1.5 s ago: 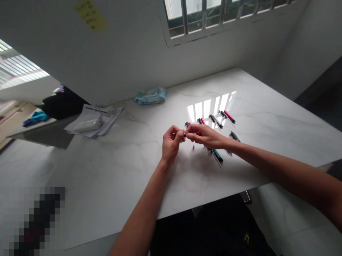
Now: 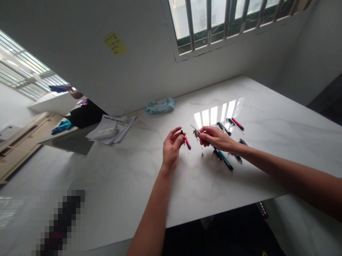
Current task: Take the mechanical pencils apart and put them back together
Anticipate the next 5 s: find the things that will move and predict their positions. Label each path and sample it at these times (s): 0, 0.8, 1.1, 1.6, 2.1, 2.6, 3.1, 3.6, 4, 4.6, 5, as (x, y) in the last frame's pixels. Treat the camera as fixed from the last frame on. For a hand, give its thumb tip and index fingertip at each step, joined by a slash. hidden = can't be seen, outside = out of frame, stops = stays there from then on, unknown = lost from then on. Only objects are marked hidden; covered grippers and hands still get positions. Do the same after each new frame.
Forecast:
black pen grip: (182, 132) (208, 151) (211, 155) (207, 155) (206, 157) (205, 154) stops
thin white pen refill: (194, 129) (197, 123) (197, 122) (197, 123) (198, 121) (198, 122) (198, 122) (190, 136) (196, 132) stops
left hand: (184, 134)/(181, 130) (210, 154)/(209, 150) (212, 159)/(214, 154) (212, 157)/(211, 152) (202, 165)/(215, 150) (206, 160)/(212, 144) (205, 154)/(206, 143) (193, 136)/(191, 136) (194, 147)/(190, 144) (201, 159)/(200, 154) (195, 152)/(195, 152)
right hand: (197, 134)/(199, 139) (200, 130)/(200, 133) (200, 130)/(200, 132) (200, 131)/(200, 133) (201, 129)/(201, 132) (201, 130)/(201, 131) (200, 130)/(201, 132) (196, 142)/(199, 145) (200, 137)/(202, 141) stops

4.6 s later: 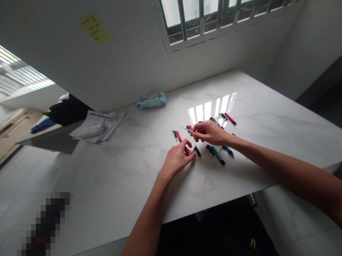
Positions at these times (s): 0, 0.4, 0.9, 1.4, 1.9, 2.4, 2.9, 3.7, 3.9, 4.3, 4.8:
teal pen barrel with black clip: hidden hidden hidden hidden hidden hidden hidden hidden hidden (204, 142) (195, 138)
thin white pen refill: (187, 129) (187, 130) (187, 130) (186, 130) (186, 131) (186, 130) (187, 131) (179, 148) (188, 164) (195, 165) (195, 164)
left hand: (193, 156)/(192, 151) (187, 149)/(187, 149) (189, 151)/(192, 152) (189, 151)/(192, 153) (191, 150)/(193, 152) (192, 153)/(191, 155) (194, 151)/(191, 153) (179, 136)/(172, 133) (190, 151)/(185, 145) (196, 150)/(188, 145) (196, 142)/(194, 134)
right hand: (191, 136)/(194, 139) (191, 136)/(194, 139) (191, 137)/(193, 139) (190, 136)/(193, 140) (190, 137)/(192, 140) (190, 137)/(192, 140) (190, 137)/(192, 140) (191, 135)/(192, 138) (191, 136)/(192, 139) (191, 137)/(192, 139) (191, 143)/(194, 135)

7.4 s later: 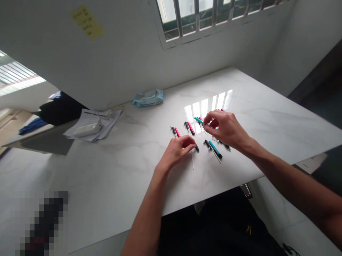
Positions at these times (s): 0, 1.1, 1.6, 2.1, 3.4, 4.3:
teal pen barrel with black clip: (200, 122) (198, 147) (203, 151) stops
thin white pen refill: (192, 160) (196, 155) stops
red pen barrel with black clip: (177, 132) (177, 132) (177, 132) (177, 132) (165, 120) (165, 128)
left hand: (196, 146)/(196, 146) (195, 153)/(193, 152) (170, 123)/(171, 124) (166, 125)/(167, 126) (171, 123)/(169, 123) (167, 128)/(165, 124)
right hand: (206, 127)/(205, 127) (202, 156)/(201, 157) (195, 127)/(188, 120) (179, 131)/(166, 119) (171, 131)/(155, 111) (173, 132)/(168, 126)

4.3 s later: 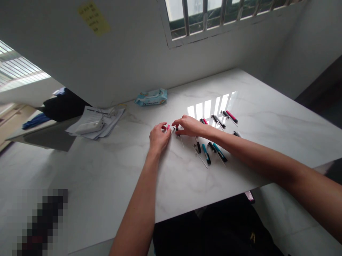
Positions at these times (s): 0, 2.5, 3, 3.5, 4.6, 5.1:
black pen grip: hidden (172, 119) (164, 122) hidden hidden (170, 119)
left hand: (170, 129)/(168, 124) (172, 122)/(171, 121) (164, 121)/(166, 124) unknown

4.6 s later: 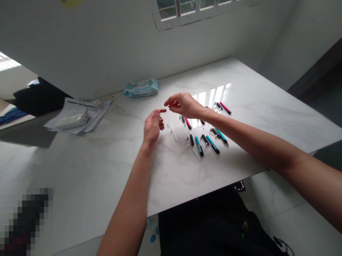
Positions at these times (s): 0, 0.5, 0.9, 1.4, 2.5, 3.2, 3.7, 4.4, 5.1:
red pen barrel with black clip: (158, 125) (158, 125) (158, 125) (158, 125) (158, 125) (158, 125) (158, 125) (158, 125) (158, 114)
black pen grip: hidden (160, 111) (164, 112) (165, 112) (165, 113) (163, 115) (163, 114) (144, 116) (149, 120)
left hand: (162, 108)/(166, 115) (163, 111)/(161, 113) (167, 113)/(165, 114) (169, 113)/(165, 114) (166, 112)/(167, 118) (171, 115)/(166, 114) (169, 115)/(164, 114) (147, 110)/(147, 115) (159, 116)/(158, 118)
right hand: (169, 110)/(165, 108) (163, 109)/(165, 103) (166, 110)/(166, 102) (165, 112)/(166, 105) (164, 115)/(164, 112) (165, 110)/(173, 119) (166, 111)/(172, 119) (165, 115)/(165, 119) (169, 122)/(168, 123)

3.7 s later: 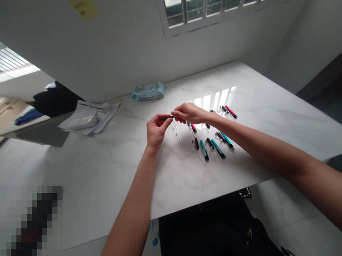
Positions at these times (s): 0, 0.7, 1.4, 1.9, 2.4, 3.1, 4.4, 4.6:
red pen barrel with black clip: hidden (163, 128) (163, 116) (170, 118) (159, 116) (157, 115) (161, 116) (168, 118)
black pen grip: (169, 117) (151, 118) (155, 123) (160, 124) (152, 120) (151, 119) (154, 122) (161, 123)
thin white pen refill: (178, 134) (178, 134) (178, 134) (178, 134) (178, 134) hidden (173, 98) (178, 96)
left hand: (175, 118)/(170, 117) (153, 113)/(153, 117) (165, 119)/(164, 120) (170, 120)/(169, 121) (161, 113)/(161, 117) (158, 113)/(159, 117) (164, 117)/(162, 119) (169, 120)/(168, 121)
right hand: (171, 114)/(178, 122) (170, 118)/(170, 122) (175, 125)/(173, 125) (174, 114)/(170, 114) (178, 125)/(175, 127) (175, 135)/(175, 138) (174, 103)/(167, 101) (171, 99)/(168, 100)

